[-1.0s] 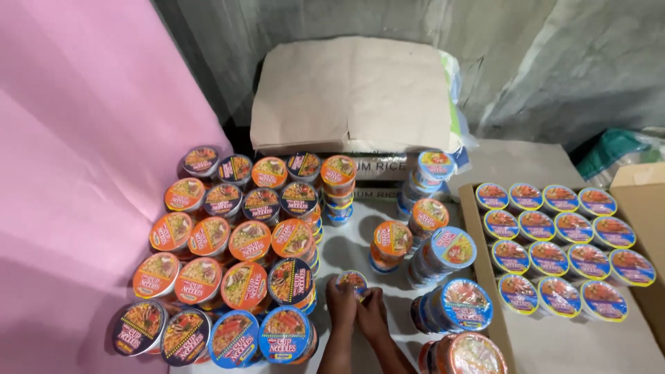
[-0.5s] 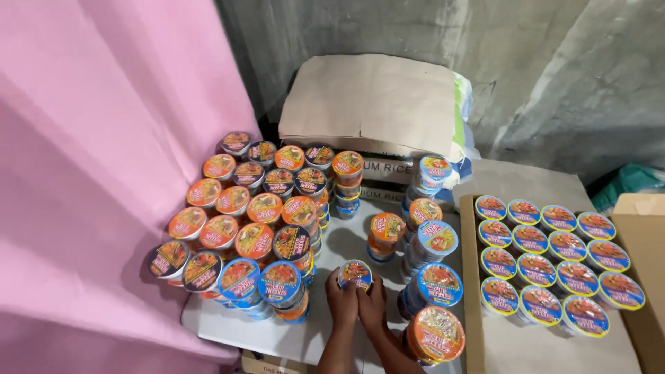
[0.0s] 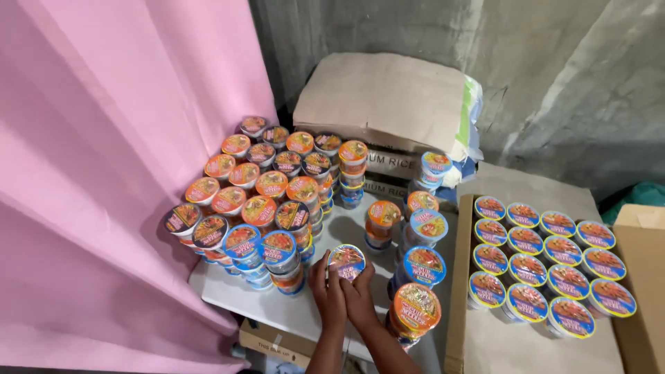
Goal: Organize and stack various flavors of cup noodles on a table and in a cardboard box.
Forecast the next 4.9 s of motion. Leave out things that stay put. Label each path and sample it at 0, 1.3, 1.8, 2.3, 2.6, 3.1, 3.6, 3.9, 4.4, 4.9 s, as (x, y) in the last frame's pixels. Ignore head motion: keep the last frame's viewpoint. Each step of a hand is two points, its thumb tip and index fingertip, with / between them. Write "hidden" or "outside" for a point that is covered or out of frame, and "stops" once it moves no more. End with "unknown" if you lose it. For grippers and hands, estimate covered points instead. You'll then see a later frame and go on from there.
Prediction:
blue cup noodles with yellow-rimmed lid: (346, 263) (552, 265) outside outside outside outside outside outside outside outside
left hand: (332, 264)/(328, 250) (534, 274)/(521, 233) outside (657, 355)/(659, 330) (649, 364)/(654, 333) (648, 365)/(649, 334) (645, 364)/(646, 333) (644, 364)/(646, 333) (649, 368)/(648, 336) outside
right hand: (345, 275)/(360, 253) (535, 291)/(607, 257) outside outside outside outside outside outside outside outside

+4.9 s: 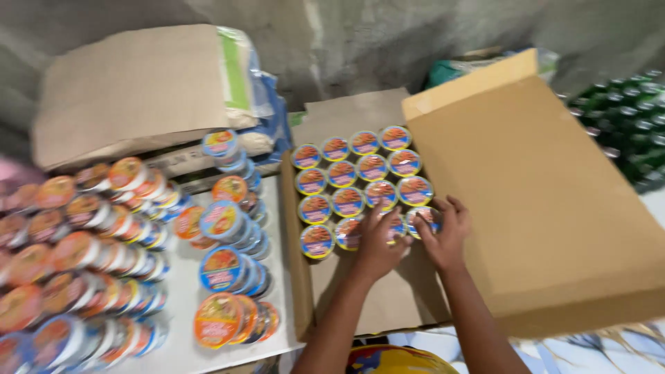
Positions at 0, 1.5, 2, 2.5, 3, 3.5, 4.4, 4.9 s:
left hand: (407, 238)/(398, 208) (85, 344)/(100, 319) (72, 361)/(77, 336) outside outside outside outside outside
right hand: (415, 218)/(433, 198) (28, 323)/(53, 283) (75, 305)/(85, 291) (53, 303)/(68, 270) (10, 328)/(6, 282) outside outside outside

